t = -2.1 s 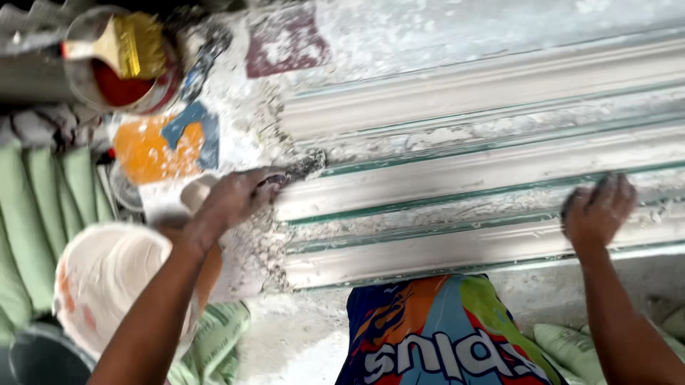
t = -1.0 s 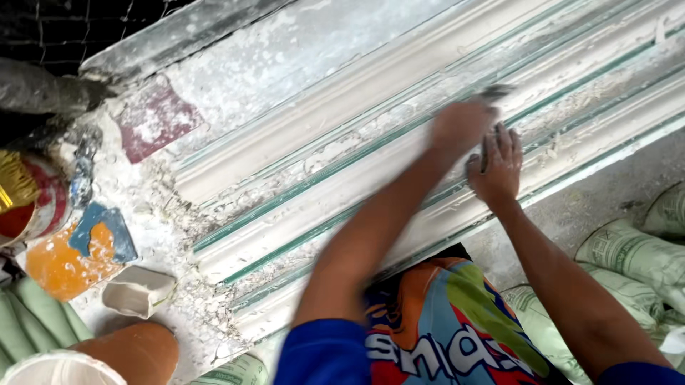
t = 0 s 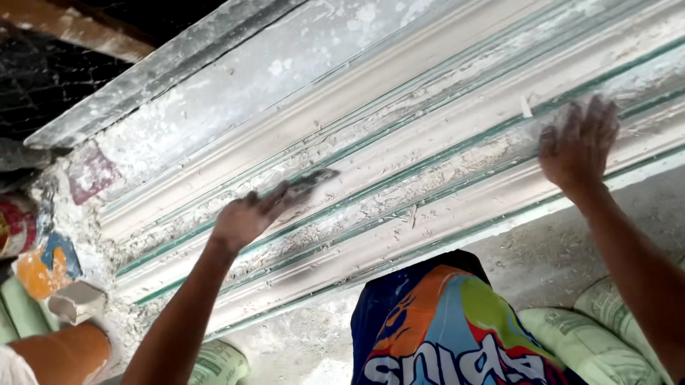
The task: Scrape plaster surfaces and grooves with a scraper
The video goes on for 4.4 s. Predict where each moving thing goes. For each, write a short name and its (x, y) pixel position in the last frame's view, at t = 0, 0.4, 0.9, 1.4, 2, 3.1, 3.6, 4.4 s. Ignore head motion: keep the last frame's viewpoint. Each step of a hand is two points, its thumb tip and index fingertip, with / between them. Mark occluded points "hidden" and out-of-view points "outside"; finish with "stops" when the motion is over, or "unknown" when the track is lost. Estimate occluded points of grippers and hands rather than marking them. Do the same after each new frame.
metal scraper with dark patterned handle: (300, 186) (521, 66) (463, 77) (514, 74) outside outside outside outside
left hand: (260, 207)/(303, 197) (483, 80)/(492, 84) (453, 85)/(440, 90) (490, 103)/(497, 85) outside outside outside outside
right hand: (550, 122)/(579, 99) (540, 129)/(563, 100) (547, 129)/(573, 98) outside outside outside outside outside

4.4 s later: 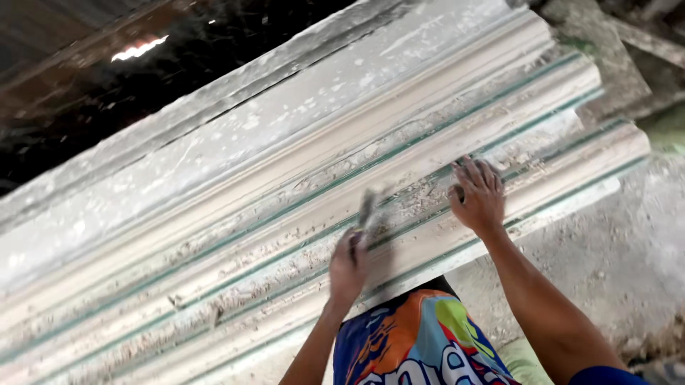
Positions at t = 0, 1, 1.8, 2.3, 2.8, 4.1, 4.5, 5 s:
metal scraper with dark patterned handle: (364, 217) outside outside outside outside outside (29, 327) (136, 263)
left hand: (366, 243)/(357, 228) outside outside outside outside outside (21, 346)/(40, 334) (132, 281)/(142, 267)
right hand: (452, 186)/(455, 163) (311, 302)/(305, 286) (48, 338)/(43, 324) (7, 307)/outside (7, 306)/outside outside/(82, 381) outside outside

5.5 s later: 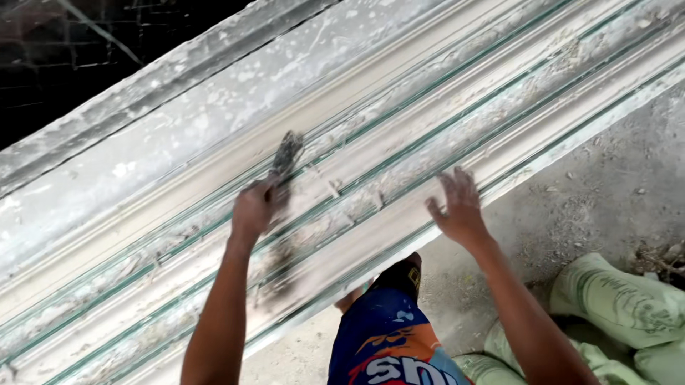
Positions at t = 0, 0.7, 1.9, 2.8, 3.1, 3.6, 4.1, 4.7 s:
metal scraper with dark patterned handle: (281, 168) (441, 69) outside outside outside outside outside (568, 28)
left hand: (276, 190)/(275, 193) (443, 85)/(435, 83) outside outside (548, 7)/outside (546, 6)/outside (553, 1)/outside (587, 45)/(570, 37)
right hand: (428, 202)/(441, 177) (551, 119)/(548, 117) outside outside outside outside outside outside

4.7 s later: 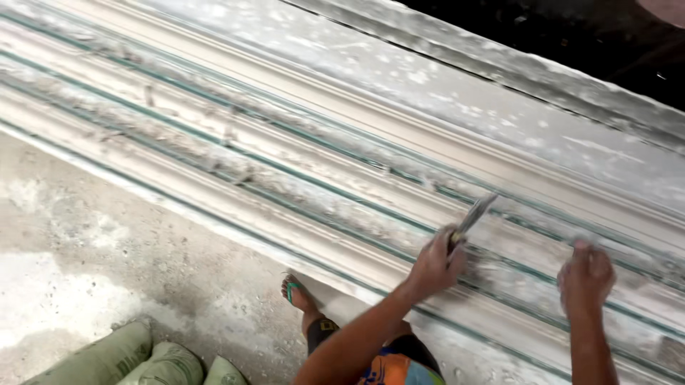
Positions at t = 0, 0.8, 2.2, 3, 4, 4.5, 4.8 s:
metal scraper with dark patterned handle: (467, 222) (50, 248) outside outside (146, 0) (198, 20) (230, 31)
left hand: (461, 247)/(464, 231) (46, 255)/(82, 258) outside outside outside/(144, 2) (264, 46)/(271, 53) (223, 25)/(221, 15)
right hand: (582, 239)/(573, 246) (183, 188)/(188, 190) outside outside (118, 36)/(153, 43) (133, 44)/(141, 46) (267, 115)/(292, 104)

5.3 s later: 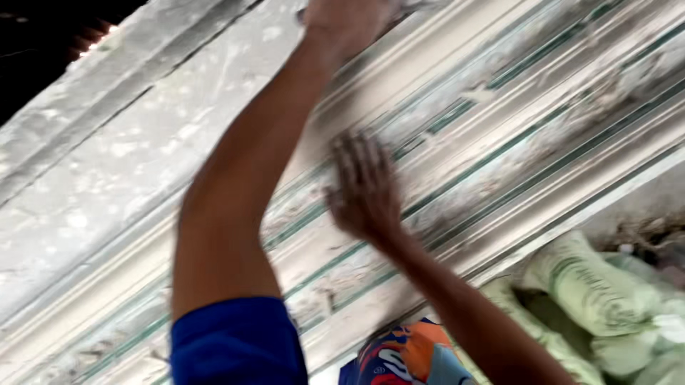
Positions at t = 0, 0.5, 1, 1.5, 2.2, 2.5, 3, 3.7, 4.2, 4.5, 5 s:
metal scraper with dark patterned handle: (394, 11) (335, 60) outside outside outside outside outside outside outside outside outside
left hand: (365, 35)/(381, 33) (324, 73)/(319, 48) outside outside outside outside outside outside outside outside outside
right hand: (324, 185)/(335, 143) outside outside outside (427, 228)/(415, 218) (296, 336)/(288, 329) outside outside outside outside outside

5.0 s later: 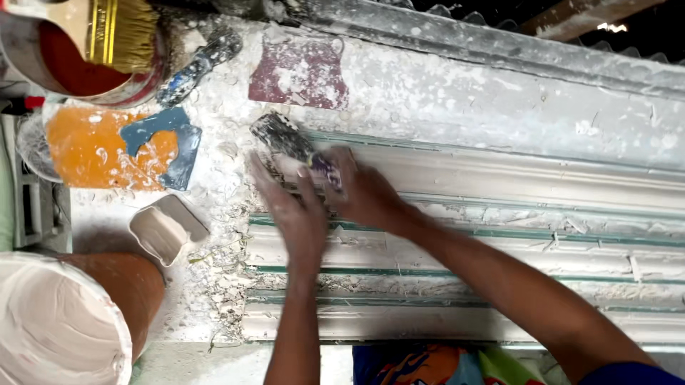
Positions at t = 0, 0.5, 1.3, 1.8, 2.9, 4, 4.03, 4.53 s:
metal scraper with dark patterned handle: (303, 153) (327, 158) (389, 162) (497, 168) outside outside outside outside
left hand: (299, 164)/(251, 151) (302, 169)/(329, 143) (354, 160)/(392, 157) (485, 167)/(486, 165) outside outside outside outside
right hand: (321, 188)/(323, 156) (591, 226)/(605, 213) (593, 224)/(615, 212) (591, 227)/(614, 210) outside outside outside outside

